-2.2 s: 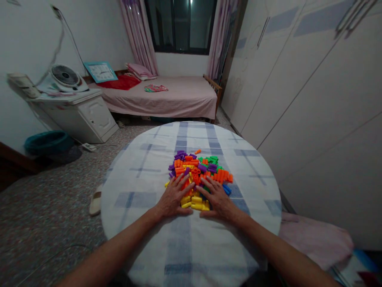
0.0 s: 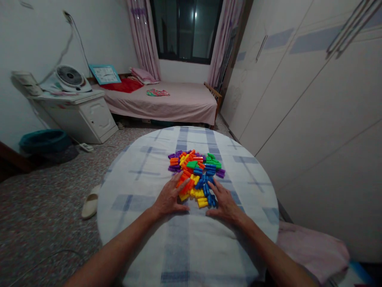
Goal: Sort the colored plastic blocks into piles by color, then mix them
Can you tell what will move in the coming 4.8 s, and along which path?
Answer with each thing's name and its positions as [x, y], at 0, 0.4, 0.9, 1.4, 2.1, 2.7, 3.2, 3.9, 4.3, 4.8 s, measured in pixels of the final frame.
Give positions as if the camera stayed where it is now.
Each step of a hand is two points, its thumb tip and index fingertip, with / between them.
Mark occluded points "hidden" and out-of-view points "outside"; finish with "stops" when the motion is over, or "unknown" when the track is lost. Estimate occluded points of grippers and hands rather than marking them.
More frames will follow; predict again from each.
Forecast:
pile of colored plastic blocks: [196, 174] [194, 166] [193, 167] [194, 168] [192, 171] [193, 163] [192, 166] [190, 167] [190, 170] [190, 164]
left hand: [189, 207]/[189, 179] [190, 181]/[191, 170] [172, 154]/[170, 150] [185, 160]/[183, 156] [181, 210]/[186, 178] [191, 164]/[192, 156] [176, 152]/[176, 150] [190, 167]/[193, 162] [188, 221]/[194, 189] [188, 163]/[185, 153]
right hand: [207, 210]/[208, 182] [195, 178]/[195, 166] [215, 155]/[214, 152] [210, 157]/[208, 156] [200, 206]/[200, 176] [195, 163]/[193, 155] [213, 150]/[214, 150] [196, 169]/[194, 161] [192, 218]/[188, 190] [199, 167]/[202, 155]

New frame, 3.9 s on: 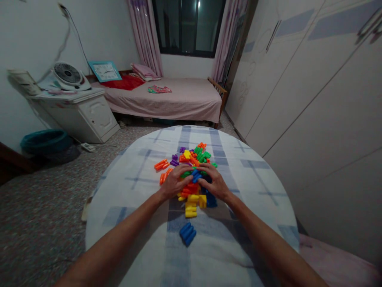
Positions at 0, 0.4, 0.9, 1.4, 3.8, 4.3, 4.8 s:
pile of colored plastic blocks: [192, 175] [192, 179] [192, 170] [192, 174] [187, 168] stops
left hand: [192, 177]/[195, 170] [190, 242]/[196, 203] [190, 170]/[186, 158] [177, 167]/[175, 159] [166, 189]/[165, 187] unknown
right hand: [199, 179]/[196, 168] [193, 238]/[189, 204] [203, 174]/[206, 161] [203, 176]/[207, 165] [211, 209]/[217, 197] stops

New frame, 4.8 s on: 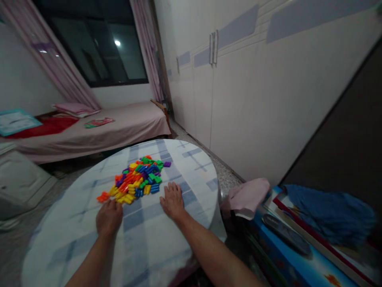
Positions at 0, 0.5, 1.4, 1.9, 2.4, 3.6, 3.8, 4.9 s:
purple plastic block: [168, 164] [168, 164] [168, 164] [164, 162] [163, 153] stops
purple plastic block: hidden hidden hidden hidden hidden [143, 163] [155, 159] hidden
right hand: [160, 198]/[164, 187] [163, 197]/[164, 188] [165, 169]/[165, 166] [170, 166]/[168, 163] [166, 165]/[164, 164] [161, 172]/[162, 170] [171, 166]/[174, 164] [165, 162]/[164, 158]

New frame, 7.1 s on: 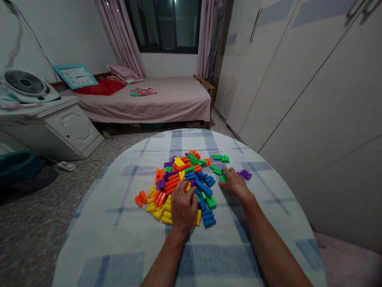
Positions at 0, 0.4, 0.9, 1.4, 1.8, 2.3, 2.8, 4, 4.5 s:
green plastic block: [218, 157] [218, 157] [218, 157] [218, 157] [218, 157] [218, 157] [214, 155] [209, 151] [209, 151]
green plastic block: [220, 174] [214, 167] [217, 163] [223, 160] [222, 159] [220, 159] [221, 153] [217, 155] [217, 155]
right hand: [222, 180]/[222, 171] [216, 171]/[213, 167] [220, 170]/[218, 165] [222, 167]/[221, 164] [220, 163]/[226, 158] [227, 162]/[237, 154] [211, 158]/[218, 152] [213, 181]/[208, 176] [215, 185]/[208, 178]

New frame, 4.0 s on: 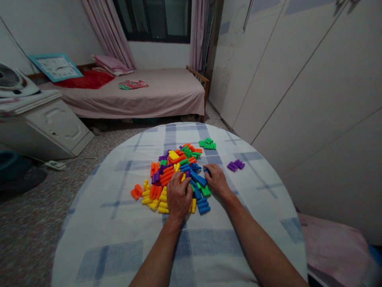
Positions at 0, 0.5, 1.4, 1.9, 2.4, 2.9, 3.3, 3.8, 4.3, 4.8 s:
purple plastic block: [239, 164] [239, 164] [239, 164] [225, 155] stops
purple plastic block: [232, 167] [232, 167] [232, 167] [224, 159] stops
blue plastic block: [207, 170] [209, 173] [227, 182] [230, 185] [232, 180] [248, 188] stops
blue plastic block: [199, 179] [199, 179] [199, 179] [199, 179] [199, 179] [197, 176] [213, 173] [225, 174] [237, 177] [237, 177]
right hand: [207, 172]/[203, 168] [210, 175]/[203, 169] [230, 179]/[231, 174] [220, 162]/[225, 156] [228, 181]/[228, 180] [199, 181]/[199, 174] [212, 176]/[210, 172] [225, 178]/[222, 171] [210, 181]/[207, 175] [210, 169]/[205, 170]

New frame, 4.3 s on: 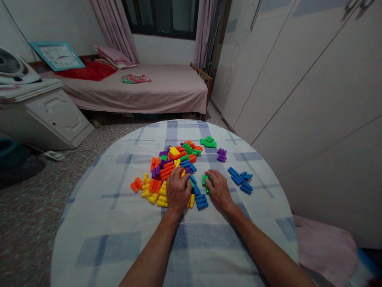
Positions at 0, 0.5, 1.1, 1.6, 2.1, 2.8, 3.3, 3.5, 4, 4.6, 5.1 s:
left hand: [188, 180]/[191, 174] [188, 182]/[193, 174] [151, 153]/[153, 144] [180, 147]/[182, 144] [196, 159]/[194, 157] [185, 164]/[186, 159] [199, 185]/[199, 178] [199, 191]/[200, 183] [162, 158]/[163, 155] [172, 155]/[171, 153] [171, 160]/[172, 151]
right hand: [209, 177]/[206, 172] [209, 166]/[205, 167] stops

